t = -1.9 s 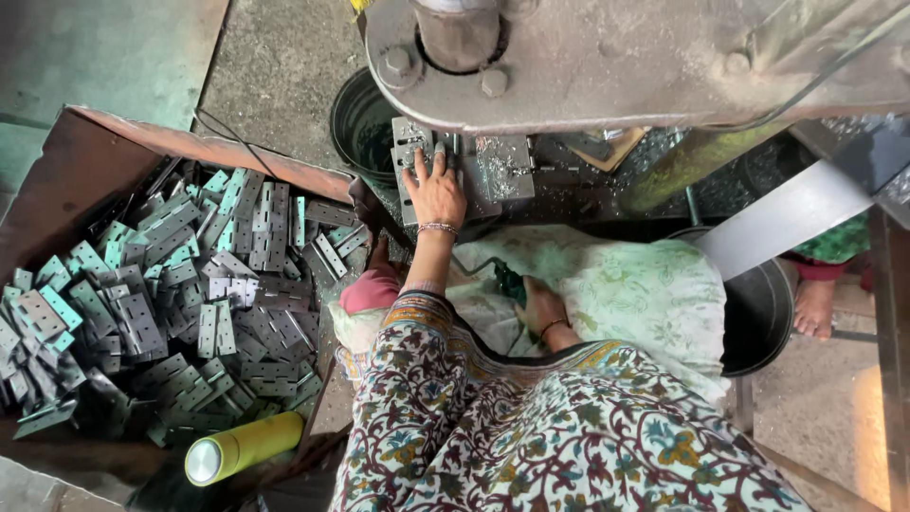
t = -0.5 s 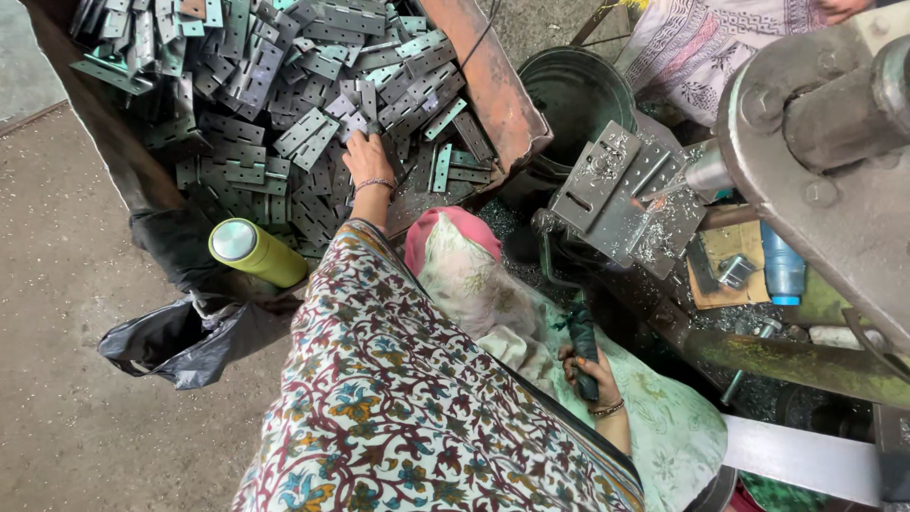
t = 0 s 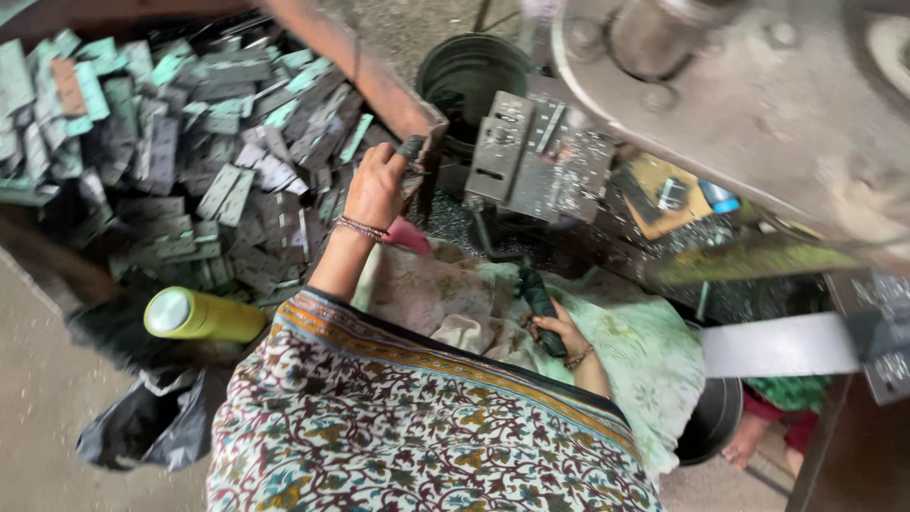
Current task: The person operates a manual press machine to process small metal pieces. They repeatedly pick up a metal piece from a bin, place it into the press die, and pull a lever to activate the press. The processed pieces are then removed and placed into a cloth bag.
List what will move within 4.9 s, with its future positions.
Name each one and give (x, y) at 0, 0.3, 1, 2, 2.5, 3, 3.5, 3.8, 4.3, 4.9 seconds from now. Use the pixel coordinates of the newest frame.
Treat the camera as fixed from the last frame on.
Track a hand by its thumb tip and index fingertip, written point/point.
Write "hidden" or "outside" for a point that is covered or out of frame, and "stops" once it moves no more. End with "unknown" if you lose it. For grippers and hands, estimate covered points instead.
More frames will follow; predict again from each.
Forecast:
steel hinge: (409, 151) (532, 182) (534, 179) (534, 183) (532, 174) (535, 168) (538, 159) (539, 150) (540, 142) (543, 138)
left hand: (394, 180)/(403, 167) (513, 219)/(521, 211) (521, 205)/(513, 201) (521, 209)/(516, 201) (520, 206)/(516, 200) (520, 199)/(515, 194) (518, 189)/(518, 181) (518, 180)/(518, 170) (522, 168)/(522, 159) (528, 153)/(529, 144)
right hand: (539, 320)/(531, 296) (538, 320)/(531, 299) (528, 322)/(543, 298) (531, 322)/(547, 298) (524, 319)/(542, 299) (527, 324)/(545, 302) (520, 317)/(538, 298) stops

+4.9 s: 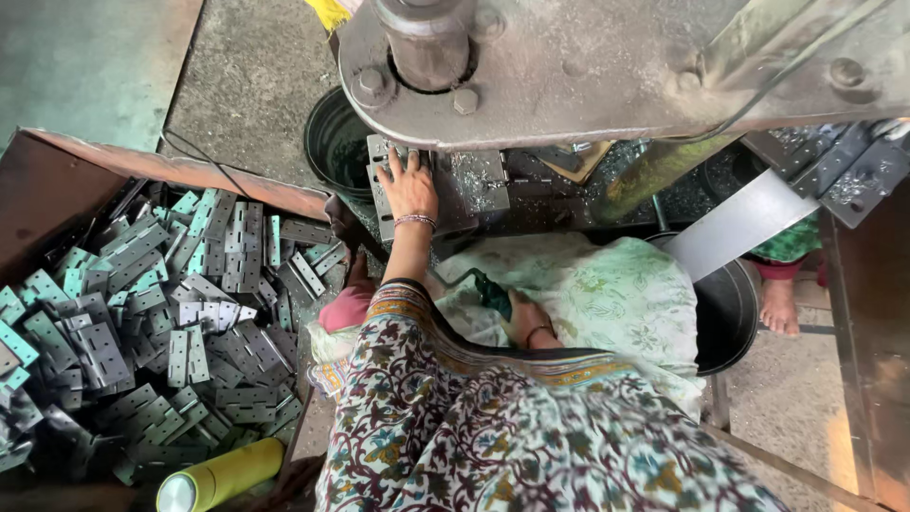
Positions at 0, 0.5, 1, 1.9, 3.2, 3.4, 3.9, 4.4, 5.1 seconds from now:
steel hinge: (429, 161) (428, 165) (442, 209) (465, 216) (438, 199) (436, 197) (434, 195) (435, 195) (437, 178)
left hand: (424, 180)/(421, 172) (423, 186)/(421, 176) (440, 242)/(438, 232) (434, 233)/(432, 228) (437, 231)/(433, 223) (437, 230)/(434, 223) (435, 229)/(432, 220) (438, 229)/(434, 222) (439, 207)/(432, 202)
right hand: (502, 316)/(508, 289) (502, 322)/(510, 295) (507, 318)/(514, 296) (493, 255)/(503, 235) (504, 317)/(506, 276) stops

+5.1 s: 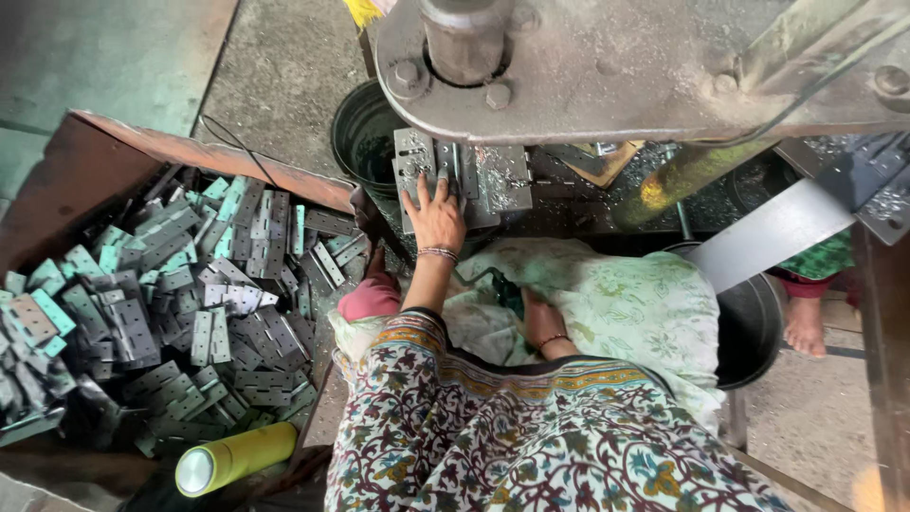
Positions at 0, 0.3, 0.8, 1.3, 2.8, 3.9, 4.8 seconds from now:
steel hinge: hidden hidden hidden hidden (279, 328) (288, 277) (453, 194)
left hand: (458, 199)/(451, 195) (450, 201)/(448, 192) (451, 188)/(447, 179) (453, 194)/(448, 187) (303, 341)/(280, 337) (305, 278)/(284, 277) (461, 228)/(460, 216)

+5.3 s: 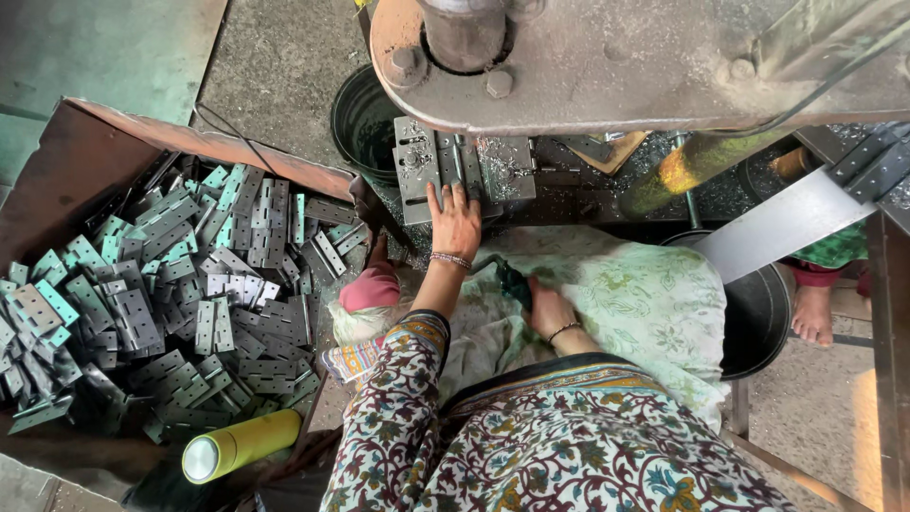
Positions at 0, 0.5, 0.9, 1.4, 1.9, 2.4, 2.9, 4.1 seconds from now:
steel hinge: (459, 175) (455, 174) (453, 163) (456, 161) (456, 157) (451, 148) (451, 142) (459, 178)
left hand: (471, 210)/(468, 201) (457, 212)/(455, 201) (447, 196)/(447, 188) (452, 197)/(452, 188) (450, 196)/(448, 190) (448, 184)/(447, 174) (451, 182)/(446, 175) (462, 215)/(454, 210)

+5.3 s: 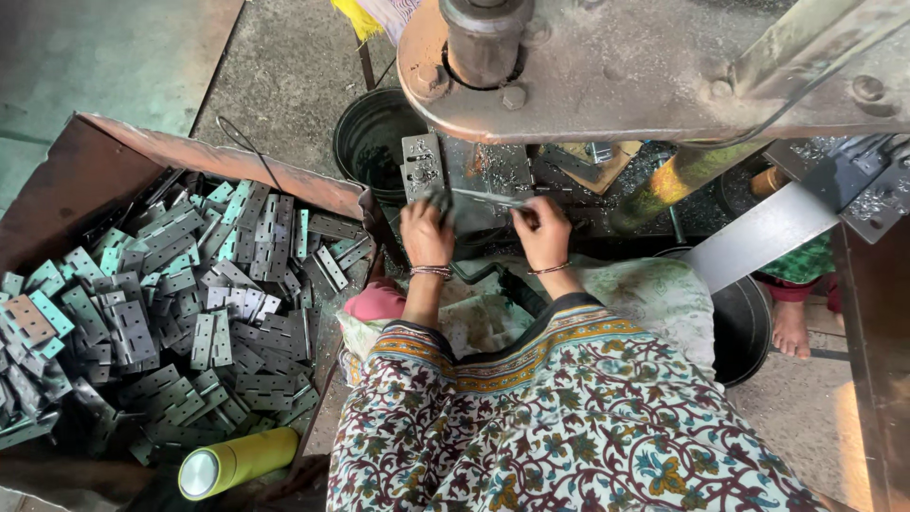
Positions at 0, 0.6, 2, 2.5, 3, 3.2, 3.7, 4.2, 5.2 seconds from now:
steel hinge: (485, 201) (467, 194) (462, 184) (462, 179) (460, 175) (462, 170) stops
left hand: (451, 220)/(444, 205) (474, 221)/(462, 218) (464, 218)/(460, 212) (462, 206)/(458, 199) (464, 205)/(455, 204) (465, 204)/(456, 202) (458, 204)/(456, 197) (460, 194)/(455, 191) (462, 191)/(454, 189)
right hand: (511, 217)/(521, 208) (516, 293)/(521, 262) (516, 309)/(524, 287) (521, 319)/(527, 293) stops

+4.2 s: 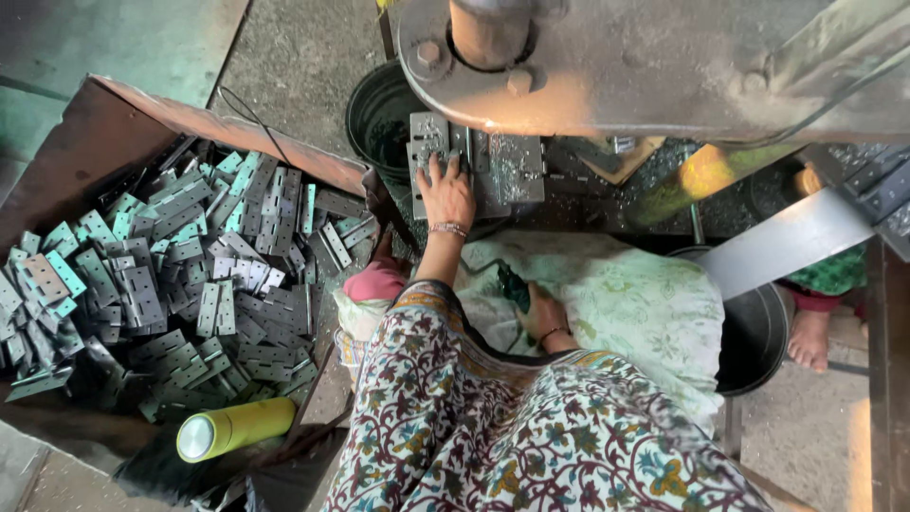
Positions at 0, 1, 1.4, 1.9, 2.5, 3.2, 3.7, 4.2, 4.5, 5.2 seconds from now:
steel hinge: hidden hidden hidden (277, 311) (270, 312) (302, 256) (475, 200) (465, 192) (468, 185) (467, 173)
left hand: (467, 179)/(462, 176) (470, 176)/(461, 173) (357, 227)/(340, 211) (307, 321)/(294, 313) (304, 319)/(286, 317) (318, 250)/(299, 248) (445, 211)/(430, 193) (460, 214)/(457, 213) (464, 209)/(461, 208) (462, 207)/(460, 202)
right hand: (516, 305)/(529, 278) (519, 310)/(531, 282) (528, 310)/(530, 287) (532, 306)/(525, 293) (531, 311)/(525, 299) (527, 320)/(517, 299) (522, 311)/(514, 291) (518, 315)/(519, 289) (525, 317)/(528, 283) (523, 312)/(528, 286)

